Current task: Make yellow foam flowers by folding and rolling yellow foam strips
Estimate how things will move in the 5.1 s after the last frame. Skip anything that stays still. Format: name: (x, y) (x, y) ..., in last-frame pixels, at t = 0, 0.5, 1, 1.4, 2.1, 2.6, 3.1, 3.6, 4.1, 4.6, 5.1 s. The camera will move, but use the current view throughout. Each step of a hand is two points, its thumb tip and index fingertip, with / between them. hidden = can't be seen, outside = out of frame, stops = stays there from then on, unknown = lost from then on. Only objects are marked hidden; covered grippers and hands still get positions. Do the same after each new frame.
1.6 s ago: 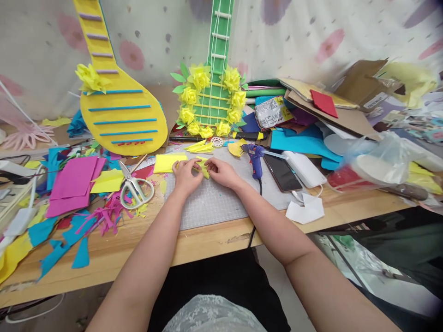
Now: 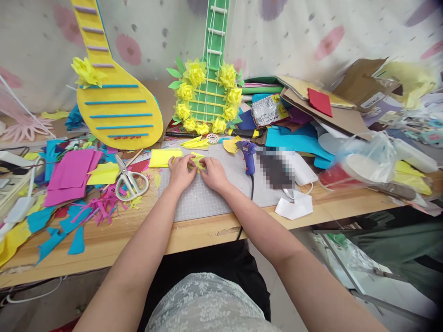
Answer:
left hand: (195, 167)/(196, 157) (195, 167)/(196, 162) (196, 167)/(196, 168) (196, 167)/(196, 168) (196, 167)/(195, 167) (197, 167)/(195, 167) (193, 169)/(194, 163) (192, 165)/(192, 162) (193, 165)/(192, 163) (186, 168)/(192, 162) (187, 166)/(192, 166)

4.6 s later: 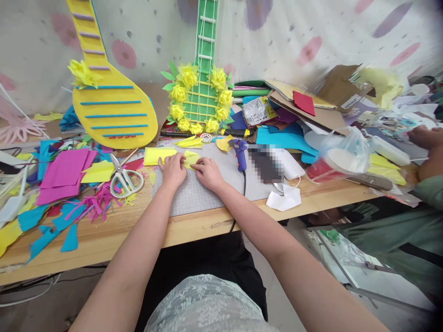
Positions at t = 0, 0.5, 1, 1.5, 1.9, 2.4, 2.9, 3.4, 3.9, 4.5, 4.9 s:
left hand: (181, 167)/(186, 160) (182, 165)/(187, 165) (191, 168)/(187, 167) (183, 166)/(186, 163) (187, 162)/(189, 163) (185, 167)/(190, 162) (191, 167)/(192, 162) (187, 163)/(191, 159) (187, 161)/(186, 156) (186, 160)/(184, 149) (187, 160)/(185, 151)
right hand: (196, 169)/(189, 166) (197, 170)/(190, 165) (199, 169)/(193, 160) (197, 169)/(193, 162) (201, 167)/(198, 162) (211, 164)/(203, 161) (204, 160)/(200, 159) (203, 159)/(200, 160) stops

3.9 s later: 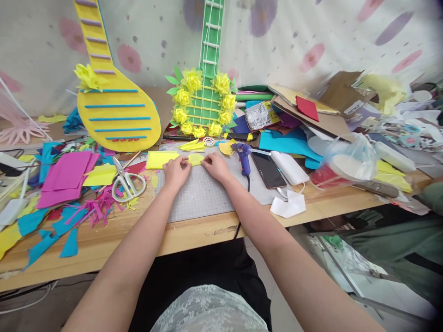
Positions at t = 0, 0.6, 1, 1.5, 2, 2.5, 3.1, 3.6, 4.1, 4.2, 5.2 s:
left hand: (189, 165)/(189, 160) (189, 164)/(187, 153) (189, 164)/(187, 155) (190, 165)/(191, 165) (192, 165)/(194, 164) (198, 163)/(193, 164) (188, 166)/(192, 164) (185, 165)/(188, 160) (186, 165)/(185, 159) (187, 164)/(186, 160) (197, 158)/(193, 146)
right hand: (203, 162)/(203, 164) (203, 162)/(203, 165) (204, 162)/(203, 164) (204, 162)/(204, 164) (204, 162)/(204, 161) (206, 161)/(206, 158) (203, 161)/(206, 157) (203, 161)/(206, 158) (210, 161)/(206, 156) (210, 160)/(207, 156) (213, 155)/(215, 152)

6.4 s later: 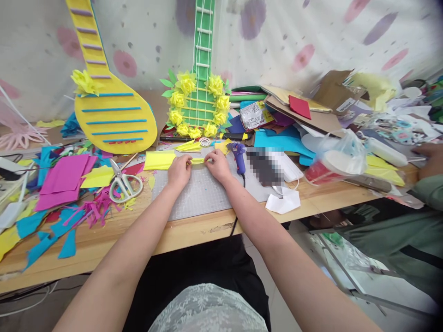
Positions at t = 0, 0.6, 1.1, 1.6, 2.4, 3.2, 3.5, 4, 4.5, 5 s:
left hand: (188, 166)/(193, 159) (190, 165)/(192, 160) (192, 163)/(191, 156) (192, 163)/(190, 156) (193, 163)/(195, 164) (190, 165)/(194, 164) (187, 166)/(193, 161) (195, 158)/(192, 156) (194, 163)/(196, 163) (194, 167)/(195, 167)

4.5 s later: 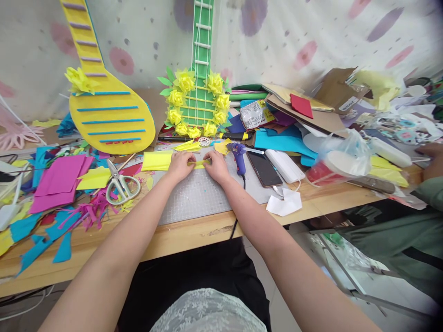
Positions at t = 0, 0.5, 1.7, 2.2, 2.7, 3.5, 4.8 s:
small yellow foam strip: (199, 165) (198, 166) (202, 160) (202, 159) (203, 156) (199, 163) (198, 165)
left hand: (193, 164)/(195, 163) (193, 168)/(194, 168) (202, 167)/(201, 166) (202, 165)/(201, 165) (208, 162)/(203, 163) stops
right hand: (206, 163)/(203, 160) (204, 166)/(203, 166) (204, 154)/(210, 149) (203, 154)/(210, 149) (204, 150)/(213, 147) (201, 152)/(209, 147) (200, 155)/(207, 150)

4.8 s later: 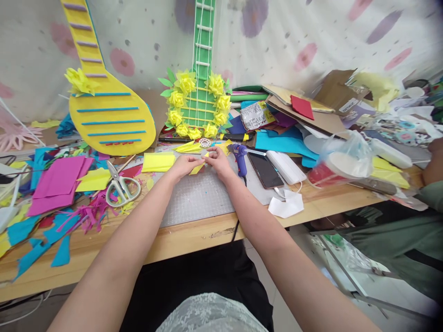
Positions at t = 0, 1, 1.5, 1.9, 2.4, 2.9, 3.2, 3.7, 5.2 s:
left hand: (208, 161)/(205, 165) (204, 163)/(197, 170) (202, 166)/(194, 172) (198, 157)/(187, 166) (201, 164)/(195, 160) (202, 165)/(190, 158) (203, 166)/(190, 160) (201, 166)/(191, 164) (185, 140)/(186, 140)
right hand: (201, 156)/(208, 151) (207, 153)/(217, 149) (207, 152)/(217, 149) (207, 152)/(216, 149) (204, 153)/(213, 149) (204, 153)/(214, 147) (201, 153)/(209, 148) (206, 150)/(214, 149) (206, 157)/(214, 150)

